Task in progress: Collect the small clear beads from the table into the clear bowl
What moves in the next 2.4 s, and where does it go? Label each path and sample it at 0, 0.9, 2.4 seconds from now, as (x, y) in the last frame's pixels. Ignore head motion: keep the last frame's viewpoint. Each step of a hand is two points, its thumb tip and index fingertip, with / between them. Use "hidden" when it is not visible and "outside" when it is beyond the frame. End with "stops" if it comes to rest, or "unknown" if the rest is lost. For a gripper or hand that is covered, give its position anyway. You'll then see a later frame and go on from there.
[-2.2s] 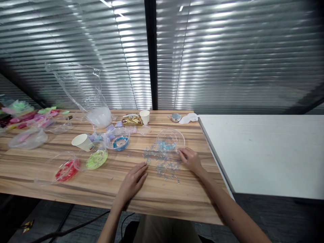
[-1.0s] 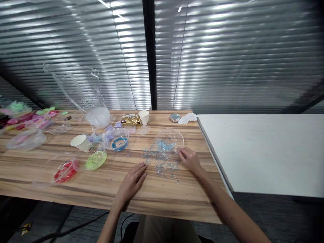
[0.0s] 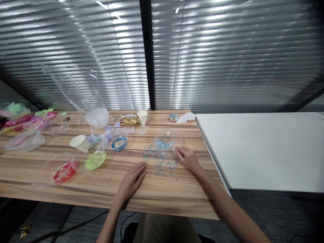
left hand: (144, 174)/(147, 166) (144, 174)/(147, 166) (138, 171)/(141, 172)

